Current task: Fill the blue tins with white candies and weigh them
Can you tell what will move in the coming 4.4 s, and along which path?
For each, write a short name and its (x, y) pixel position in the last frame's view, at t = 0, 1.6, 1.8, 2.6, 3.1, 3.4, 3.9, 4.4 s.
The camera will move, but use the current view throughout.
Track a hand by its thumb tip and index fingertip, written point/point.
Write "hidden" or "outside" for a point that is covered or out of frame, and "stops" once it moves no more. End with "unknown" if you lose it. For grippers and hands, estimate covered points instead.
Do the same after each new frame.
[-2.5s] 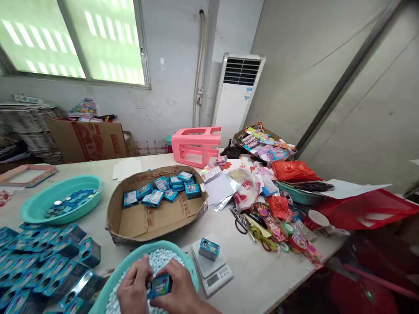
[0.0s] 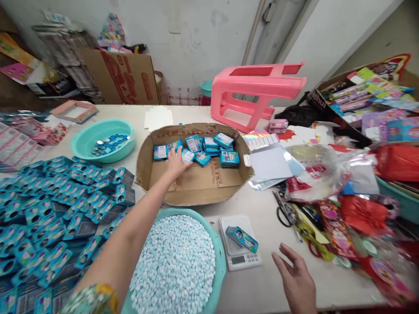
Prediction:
blue candy tin: (187, 157) (226, 264) (208, 278) (194, 288) (193, 296) (181, 292) (183, 289) (210, 287)
left hand: (187, 162)/(178, 148) (173, 247)/(174, 246) (162, 260)/(167, 259) (150, 270)/(159, 269) (150, 280)/(158, 281) (143, 271)/(153, 273) (149, 267)/(159, 264) (192, 253)/(189, 248)
right hand: (276, 254)/(283, 246) (222, 283)/(224, 257) (208, 293)/(211, 270) (196, 298)/(192, 280) (195, 308)/(192, 290) (182, 307)/(183, 286) (182, 301)/(186, 281) (208, 309)/(219, 283)

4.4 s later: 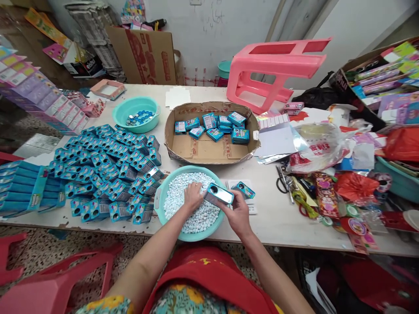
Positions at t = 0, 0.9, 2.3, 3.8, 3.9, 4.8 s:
blue candy tin: (219, 195) (204, 198) (205, 197) (257, 213) (281, 213) (245, 190)
left hand: (206, 192)/(204, 189) (187, 177)/(186, 180) (191, 171)/(190, 177) (191, 176)/(189, 181) unknown
right hand: (218, 203)/(225, 195) (204, 205)/(206, 197) (205, 203)/(208, 196) (256, 217)/(261, 208) (279, 218)/(288, 214) (244, 192)/(249, 188)

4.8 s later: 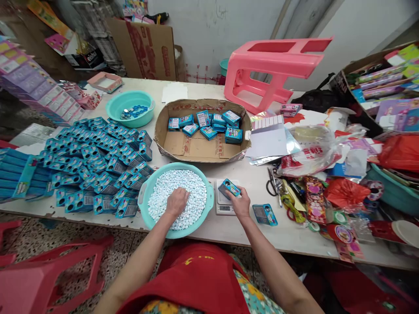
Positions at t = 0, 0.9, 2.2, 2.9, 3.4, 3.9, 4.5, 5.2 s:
blue candy tin: (265, 215) (265, 215) (265, 215) (265, 215) (265, 215) (241, 189) (234, 186) (233, 187)
blue candy tin: (230, 189) (191, 194) (236, 191) (235, 191) (155, 152) stops
left hand: (190, 193)/(187, 195) (169, 167)/(174, 180) (176, 177)/(176, 182) (197, 187)/(199, 178) (161, 156)/(151, 149) (156, 155)/(149, 151) (188, 184)/(186, 186) (180, 177)/(180, 177)
right hand: (228, 191)/(235, 187) (187, 199)/(191, 190) (263, 194)/(265, 191) (237, 197)/(240, 189) (252, 194)/(271, 186) (240, 188)/(244, 185) (258, 195)/(263, 191) (233, 188)/(237, 184)

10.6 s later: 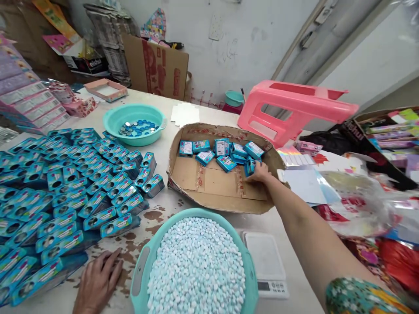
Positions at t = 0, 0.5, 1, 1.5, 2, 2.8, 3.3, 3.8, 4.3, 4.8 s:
blue candy tin: (251, 167) (234, 188) (310, 285) outside (235, 294) (223, 290) (225, 285) (226, 287) (242, 286) (222, 291)
left hand: (115, 269)/(122, 254) (119, 264)/(119, 251) (171, 284)/(173, 265) (214, 270)/(211, 260) (216, 259)/(213, 263) (227, 258)/(225, 269) (228, 259)/(227, 271) (206, 248)/(211, 249) (215, 265)/(211, 267) (221, 259)/(217, 270)
right hand: (244, 178)/(253, 161) (235, 187)/(237, 184) (323, 289)/(317, 274) outside outside/(249, 307) outside/(236, 298) outside/(236, 297) outside/(245, 301) outside/(254, 290) (230, 312)/(231, 293)

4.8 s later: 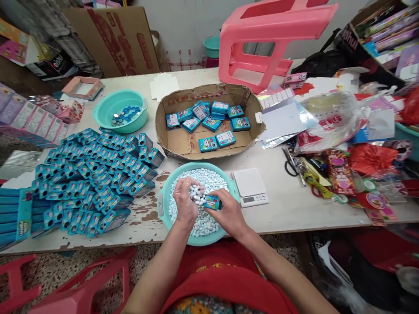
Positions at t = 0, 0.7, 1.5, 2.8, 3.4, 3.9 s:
blue candy tin: (211, 202) (210, 198) (212, 195) (255, 176) stops
blue candy tin: (208, 144) (208, 144) (208, 144) (226, 204) (223, 212) (212, 205)
left hand: (191, 178)/(193, 185) (188, 172)/(193, 181) (198, 168)/(198, 177) (216, 190)/(221, 192) (209, 194)/(206, 194) (196, 183)/(195, 186)
right hand: (208, 205)/(208, 197) (206, 203)/(209, 194) (210, 199)/(212, 190) (237, 207)/(238, 191) (226, 217)/(230, 205) (209, 212)/(211, 203)

